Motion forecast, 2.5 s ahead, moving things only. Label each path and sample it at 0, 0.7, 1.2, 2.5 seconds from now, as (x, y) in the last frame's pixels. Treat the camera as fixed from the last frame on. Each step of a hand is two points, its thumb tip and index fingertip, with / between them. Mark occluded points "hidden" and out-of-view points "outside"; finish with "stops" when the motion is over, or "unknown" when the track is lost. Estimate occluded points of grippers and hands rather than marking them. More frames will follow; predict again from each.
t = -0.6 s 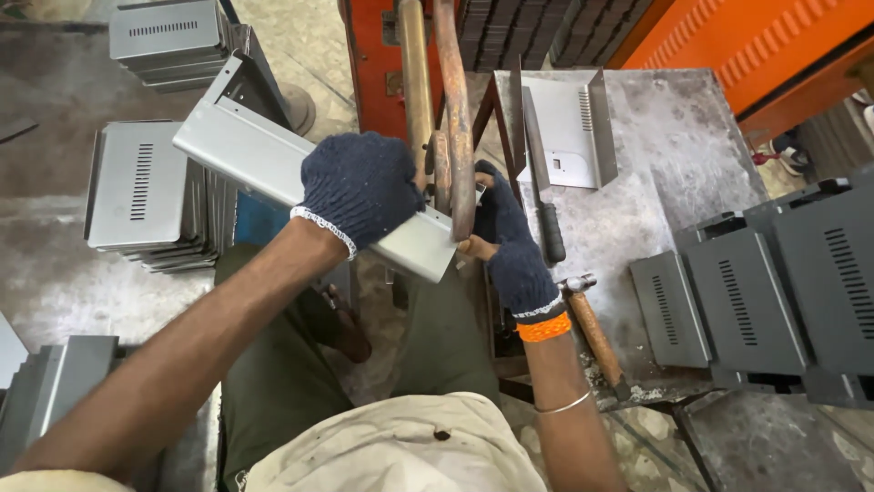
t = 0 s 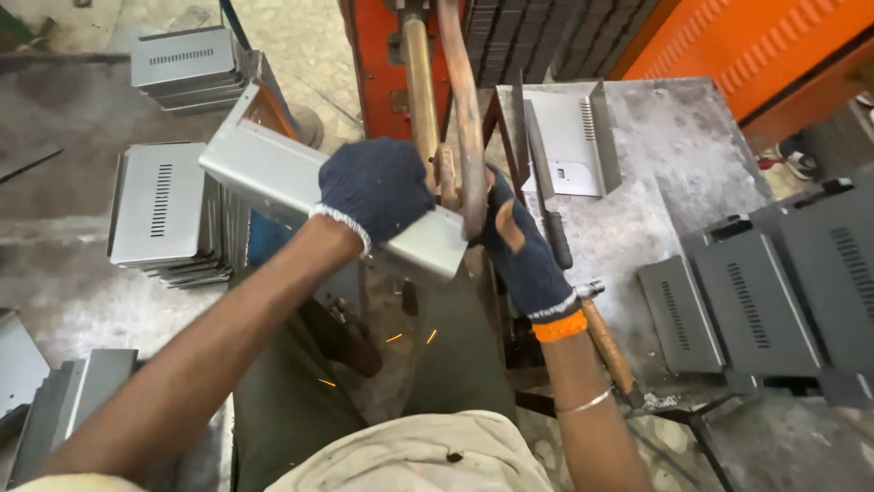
gray folded sheet-metal cover: (332, 195) (334, 196) (330, 222) outside
left hand: (422, 190)/(406, 193) (426, 189)/(419, 191) (421, 200)/(405, 214) (672, 380)/(679, 374)
right hand: (500, 211)/(471, 169) (511, 199)/(473, 173) (473, 255)/(492, 189) outside

